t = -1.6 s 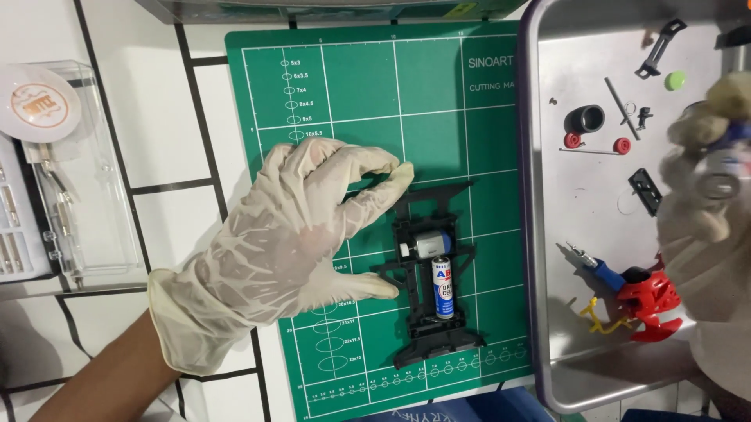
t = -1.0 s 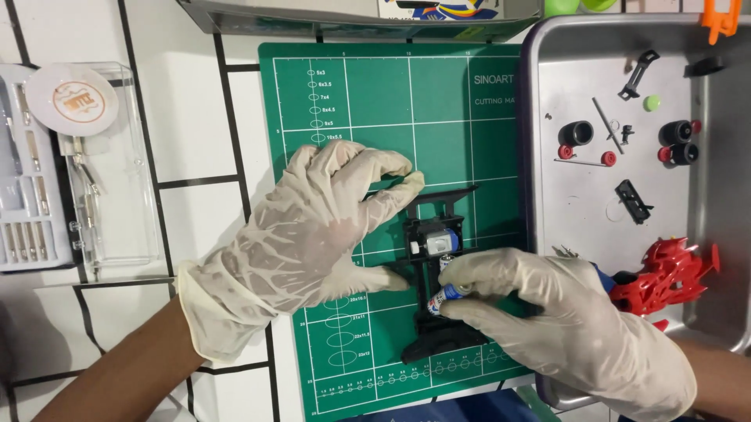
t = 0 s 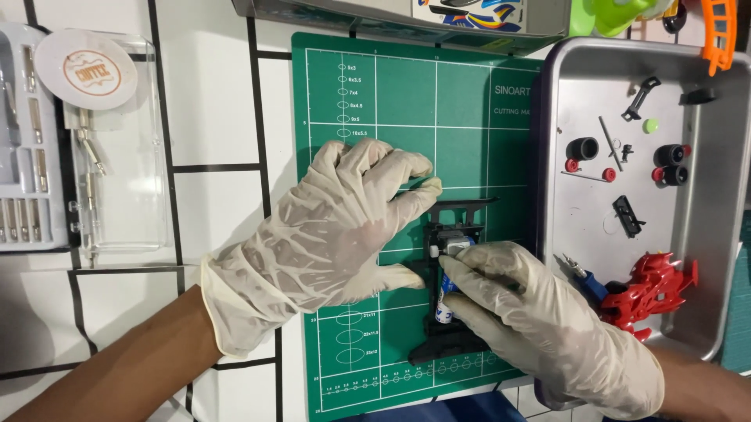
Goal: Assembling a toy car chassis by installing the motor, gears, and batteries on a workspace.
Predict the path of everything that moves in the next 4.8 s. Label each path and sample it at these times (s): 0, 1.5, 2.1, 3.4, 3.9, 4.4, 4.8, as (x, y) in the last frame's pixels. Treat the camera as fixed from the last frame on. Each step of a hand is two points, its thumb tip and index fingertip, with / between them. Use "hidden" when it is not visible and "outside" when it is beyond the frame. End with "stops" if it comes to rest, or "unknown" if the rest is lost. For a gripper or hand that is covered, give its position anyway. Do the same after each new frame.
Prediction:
black toy car chassis: (455, 279) (455, 272) (456, 273) (432, 318) (434, 324) (443, 326) (425, 307)
blue and white AA battery: (466, 280) (466, 280) (466, 280) (461, 319) (451, 330) (462, 329) (438, 306)
blue and white AA battery: (446, 295) (447, 287) (447, 289) (452, 328) (455, 333) (465, 324) (450, 304)
left hand: (431, 297)/(435, 181) (429, 292)/(421, 183) (428, 293)/(436, 181) (421, 355)/(362, 230) (443, 338)/(405, 300) (477, 353)/(451, 347) (458, 331)/(430, 322)
right hand: (449, 304)/(444, 261) (455, 324)/(461, 277) (462, 320)/(463, 271) (453, 367)/(514, 313) (485, 325)/(482, 281) (491, 308)/(482, 274) (480, 283)/(458, 288)

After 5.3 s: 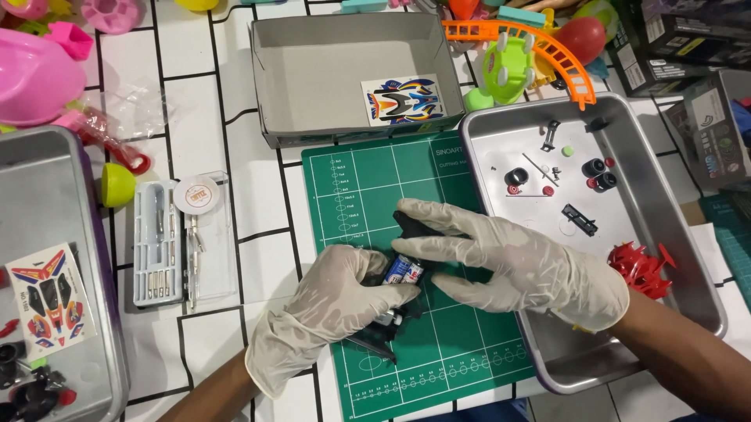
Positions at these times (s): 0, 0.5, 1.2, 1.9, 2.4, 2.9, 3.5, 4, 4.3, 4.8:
black toy car chassis: (397, 281) (396, 280) (393, 277) (385, 270) stops
blue and white AA battery: (397, 271) (395, 271) (388, 264) (375, 259) stops
blue and white AA battery: (411, 277) (409, 275) (404, 269) (391, 259) stops
blue-handled screwdriver: hidden hidden hidden (571, 279) (531, 244) (461, 260) (456, 265) stops
left hand: (418, 288)/(411, 287) (416, 287)/(407, 290) (414, 280)/(407, 277) (401, 269)/(391, 269) (401, 268)/(382, 285) (398, 269)/(387, 282) (399, 270)/(392, 274) (399, 269)/(391, 277) (400, 268)/(393, 272) (401, 269)/(389, 278)
right hand: (435, 273)/(407, 246) (428, 269)/(397, 250) (451, 239)/(435, 189) (572, 295)/(565, 265) (499, 254)/(499, 221) (482, 259)/(421, 235) (452, 299)/(434, 242) (450, 298)/(434, 247) (445, 272)/(425, 247) (426, 269)/(417, 239)

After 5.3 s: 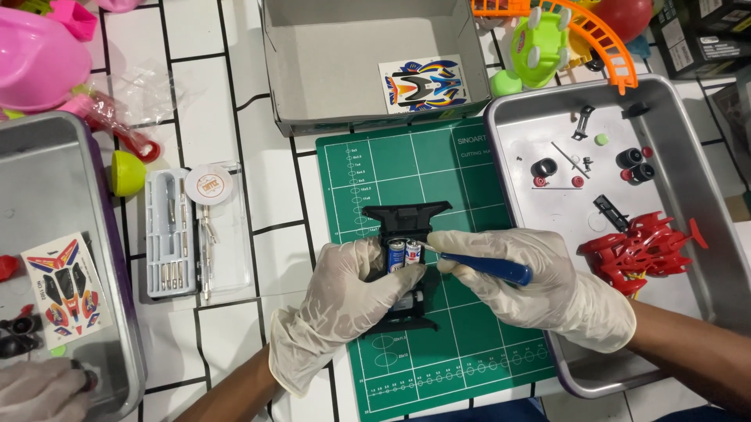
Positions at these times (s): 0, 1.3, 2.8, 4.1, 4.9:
black toy car chassis: (404, 267) (398, 276) (394, 275) (394, 281) (392, 282)
blue and white AA battery: (395, 259) (390, 272) (386, 271) (390, 279) (388, 278)
blue and white AA battery: (412, 258) (406, 272) (400, 274) (403, 281) (402, 281)
blue-handled screwdriver: (481, 264) (485, 270) (519, 243) (444, 205) (441, 205)
left hand: (422, 267)/(410, 275) (389, 248)/(352, 280) (385, 244)/(352, 282) (388, 249)/(355, 282) (390, 250)/(363, 274)
right hand: (451, 265)/(441, 238) (459, 274)/(447, 242) (475, 243)/(473, 237) (404, 253)/(445, 236) (396, 257)/(432, 241)

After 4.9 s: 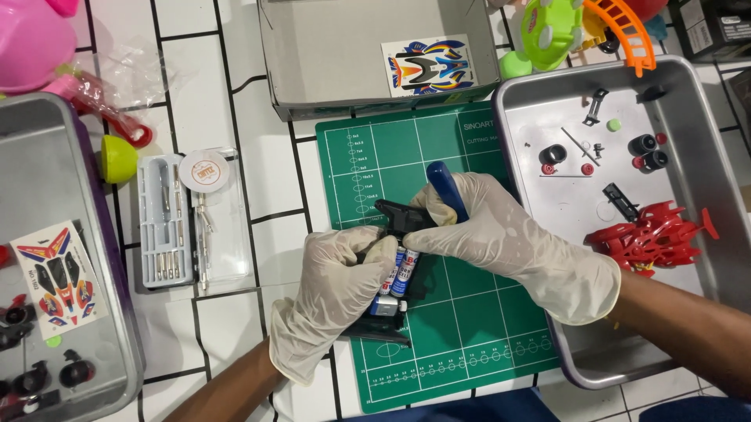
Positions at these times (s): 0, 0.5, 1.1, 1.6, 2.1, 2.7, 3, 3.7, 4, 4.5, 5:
left hand: (393, 240)/(365, 265) (394, 241)/(369, 261) (398, 242)/(378, 255) (398, 244)/(381, 251) (400, 245)/(385, 247) (403, 245)/(390, 244) (405, 245)/(393, 241) (406, 246)/(397, 237) stops

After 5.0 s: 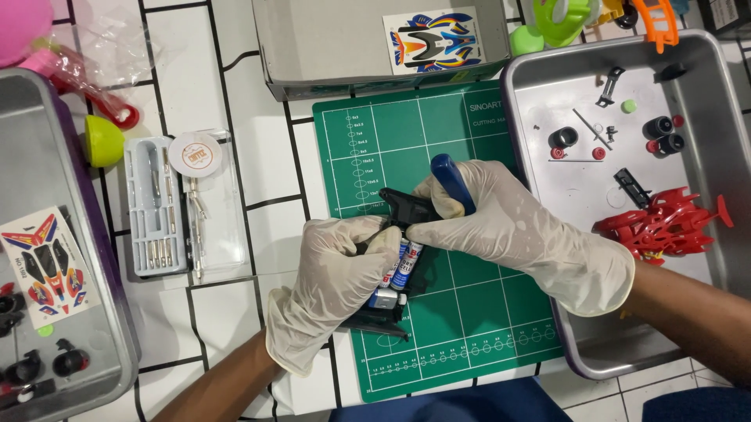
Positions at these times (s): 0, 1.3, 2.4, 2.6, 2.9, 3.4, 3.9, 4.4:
black toy car chassis: (395, 265) (398, 257) (408, 251) (406, 243) (406, 244) (404, 247) (410, 210) (418, 227)
blue and white AA battery: (392, 263) (392, 255) (402, 250) (400, 241) (400, 241) (408, 262) hidden hidden
blue and white AA battery: (406, 265) (407, 257) (419, 248) (417, 236) (436, 234) (429, 248) (35, 289) (26, 292)
blue-handled screwdriver: (453, 185) (489, 129) (571, 245) stops
left hand: (407, 237)/(395, 224) (403, 229)/(401, 236) (419, 236)/(411, 225) (411, 225)/(400, 212) (409, 220)/(404, 210) (392, 218)/(397, 224) (361, 175)/(350, 161) (401, 210)/(394, 197)
right hand: (401, 233)/(437, 222) (457, 157)/(450, 177) (420, 246)/(423, 217) (417, 237)/(423, 210) (409, 235)/(402, 206) (405, 250)/(403, 226) (15, 271)/outside (13, 268)/outside

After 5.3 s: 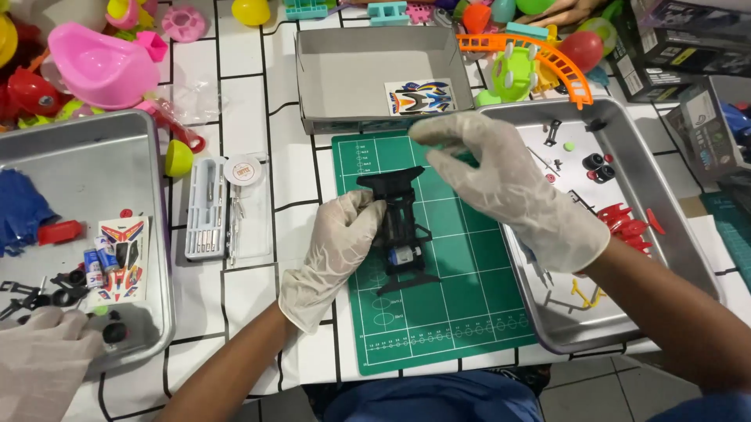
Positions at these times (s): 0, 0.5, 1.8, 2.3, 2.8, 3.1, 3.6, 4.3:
black toy car chassis: (399, 231) (396, 242) (401, 241) (402, 243) (400, 242) (404, 250) (408, 259) (403, 241)
small black plastic switch piece: (557, 164) (557, 164) (561, 154) (448, 204) (407, 215) hidden hidden hidden
left hand: (383, 203)/(371, 223) (380, 217)/(382, 223) (385, 213)/(362, 235) (387, 218)/(362, 235) (390, 217)/(382, 233) (394, 219)/(389, 233) (394, 220)/(358, 238) (392, 221)/(360, 241)
right hand: (426, 154)/(408, 133) (394, 210)/(390, 180) (577, 155)/(562, 150) (457, 205)/(451, 182) (415, 216)/(411, 198) (429, 242)/(413, 219) (452, 265)/(437, 246) (416, 224)/(413, 211)

